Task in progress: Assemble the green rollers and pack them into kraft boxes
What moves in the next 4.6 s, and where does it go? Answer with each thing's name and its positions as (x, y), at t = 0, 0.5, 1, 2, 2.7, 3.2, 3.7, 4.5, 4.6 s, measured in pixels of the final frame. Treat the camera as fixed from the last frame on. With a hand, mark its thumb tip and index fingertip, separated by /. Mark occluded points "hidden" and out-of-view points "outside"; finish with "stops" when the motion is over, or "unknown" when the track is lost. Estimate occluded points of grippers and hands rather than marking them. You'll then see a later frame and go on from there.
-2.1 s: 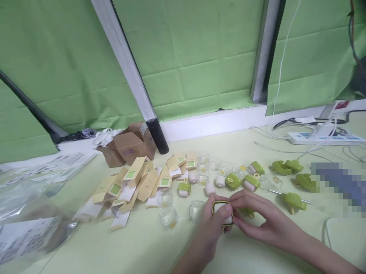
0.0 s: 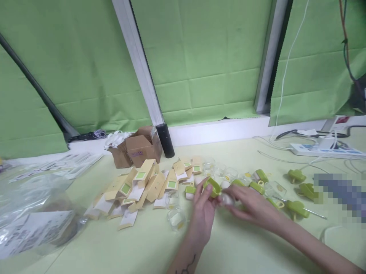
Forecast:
green roller shell: (212, 186) (226, 201) (226, 202) (225, 205) (227, 208) (239, 217) (237, 258) stops
green roller shell: (296, 176) (296, 176) (296, 176) (296, 176) (296, 176) (294, 171) (236, 186) (213, 190) (220, 195)
white roller drum: (226, 199) (231, 200) (232, 206) (226, 207) (228, 209) (242, 220) (234, 251) stops
pinkish white roller drum: (214, 192) (214, 192) (214, 192) (214, 192) (214, 192) (214, 192) (222, 185) (238, 172) (240, 180)
left hand: (211, 185)/(210, 182) (220, 192)/(230, 192) (226, 197)/(236, 196) (232, 200)/(228, 201) (237, 203)/(229, 203) (250, 233)/(241, 214) (223, 191)/(224, 183) (209, 185)/(211, 178) (211, 186)/(217, 183)
right hand: (229, 205)/(222, 197) (235, 208)/(223, 193) (234, 211)/(220, 202) (240, 210)/(235, 208) (241, 212)/(240, 212) (284, 166)/(285, 165) (238, 195)/(239, 183) (236, 179)/(232, 167) (240, 185)/(236, 171)

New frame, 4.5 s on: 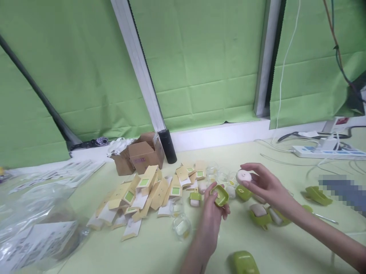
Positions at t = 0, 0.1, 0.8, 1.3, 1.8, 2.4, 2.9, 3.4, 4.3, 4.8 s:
green roller shell: (220, 196) (227, 201) (236, 208) hidden hidden (232, 211) (245, 221) (243, 224) hidden hidden
green roller shell: (317, 196) (317, 196) (317, 196) (317, 196) (317, 196) (317, 196) (316, 192) (256, 190) (236, 199) (238, 215)
pinkish white roller drum: (244, 177) (247, 184) (240, 205) (239, 216) (238, 216) (235, 213) (248, 223) (260, 205) stops
white roller drum: (231, 190) (231, 190) (231, 190) (231, 190) (231, 190) (231, 190) (231, 190) (231, 190) (248, 196) (244, 212)
left hand: (215, 190)/(217, 183) (217, 192)/(223, 188) (230, 197)/(237, 197) (233, 203)/(241, 204) (233, 204)/(239, 205) (232, 203)/(233, 201) (258, 235)/(250, 216) (236, 198)/(236, 192) (234, 197)/(239, 199) (236, 201)/(242, 200)
right hand: (242, 183)/(237, 172) (247, 190)/(241, 176) (242, 214)/(229, 198) (240, 221)/(228, 209) (240, 219)/(226, 207) (246, 218)/(232, 203) (299, 182)/(302, 179) (264, 203)/(256, 181) (250, 203)/(241, 187) (247, 220)/(233, 201)

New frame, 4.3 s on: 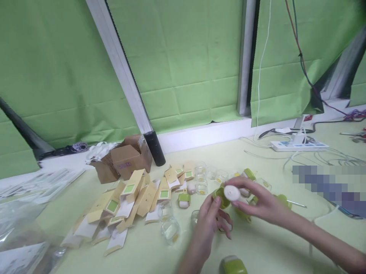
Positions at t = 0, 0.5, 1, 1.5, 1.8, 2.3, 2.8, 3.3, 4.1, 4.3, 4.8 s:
green roller shell: (221, 197) (224, 212) hidden hidden hidden (223, 212) (227, 214) (226, 212) (228, 214) (226, 211) (226, 209)
white roller drum: (232, 193) (229, 209) (230, 217) (234, 221) (234, 222) (224, 215) (227, 217) (228, 214) (232, 220) (230, 218) hidden
left hand: (219, 195)/(224, 197) (221, 199)/(227, 197) (225, 208)/(227, 208) (227, 216)/(229, 218) (226, 218)/(231, 216) (237, 215)/(230, 209) (238, 211)/(233, 215) (225, 208)/(227, 204) (236, 212)/(233, 208) (231, 210)/(229, 205) (233, 211)/(224, 198)
right hand: (233, 200)/(225, 185) (231, 216)/(218, 200) (232, 222)/(220, 205) (232, 226)/(221, 212) (231, 227)/(220, 214) (239, 220)/(233, 214) (240, 220)/(239, 219) (240, 223)/(228, 201) (239, 220)/(232, 212) (240, 223)/(232, 208) (238, 223)/(232, 206)

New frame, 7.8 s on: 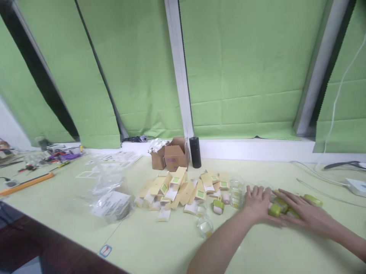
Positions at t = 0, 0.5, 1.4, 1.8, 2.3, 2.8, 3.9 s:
green roller shell: (313, 200) (313, 200) (332, 220) (276, 220) (265, 228) (267, 241) (262, 240)
pink roller drum: (225, 197) (225, 197) hidden hidden (280, 220) (273, 240) (264, 241)
left hand: (291, 226)/(272, 188) (196, 178)/(193, 165) (260, 218)/(260, 208) (269, 207)/(292, 221) (264, 217)/(266, 216) (269, 229)/(275, 232) (281, 239)/(274, 240)
right hand: (281, 215)/(272, 194) (263, 206)/(254, 198) (334, 218)/(339, 218) (295, 228)/(293, 231) (279, 225)/(275, 210) (275, 243)/(260, 220) (288, 252)/(284, 249)

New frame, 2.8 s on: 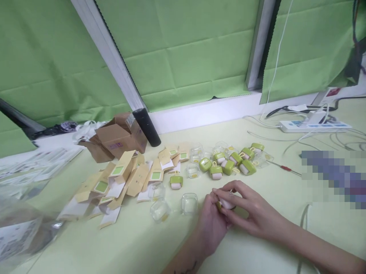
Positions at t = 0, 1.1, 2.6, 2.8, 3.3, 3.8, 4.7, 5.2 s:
green roller shell: (221, 205) (218, 205) (270, 156) stops
pink roller drum: (227, 202) (219, 206) hidden hidden hidden hidden hidden hidden
kraft box with green label: (122, 167) (122, 167) (137, 160) (199, 170) (208, 176) (213, 181) (212, 183) (162, 213)
left hand: (222, 196)/(228, 197) (232, 205)/(227, 205) (146, 162)/(127, 145) (207, 174)/(189, 157) (208, 184)/(196, 173) (209, 182)/(202, 169) (220, 188)/(210, 172) unknown
right hand: (227, 209)/(212, 192) (238, 215)/(234, 217) (237, 179)/(230, 162) (225, 198)/(209, 198) (228, 215)/(212, 207) (232, 219)/(217, 210) (232, 201)/(228, 189) (170, 158)/(169, 152)

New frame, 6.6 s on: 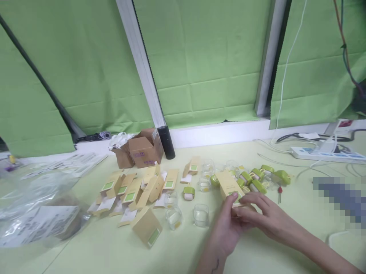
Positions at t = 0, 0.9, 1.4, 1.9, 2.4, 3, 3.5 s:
kraft box with green label: (230, 190) (166, 227) (155, 225) (144, 223) stops
kraft box with green label: (194, 166) (194, 166) (189, 172) (200, 162) (222, 192) (229, 197) (232, 201)
left hand: (236, 194)/(246, 198) (190, 234)/(171, 212) unknown
right hand: (247, 213)/(234, 213) (212, 161)/(211, 162) (189, 164)/(192, 159) (194, 162)/(197, 148) (247, 233)/(230, 212) (246, 242)/(231, 228) (243, 231)/(238, 226)

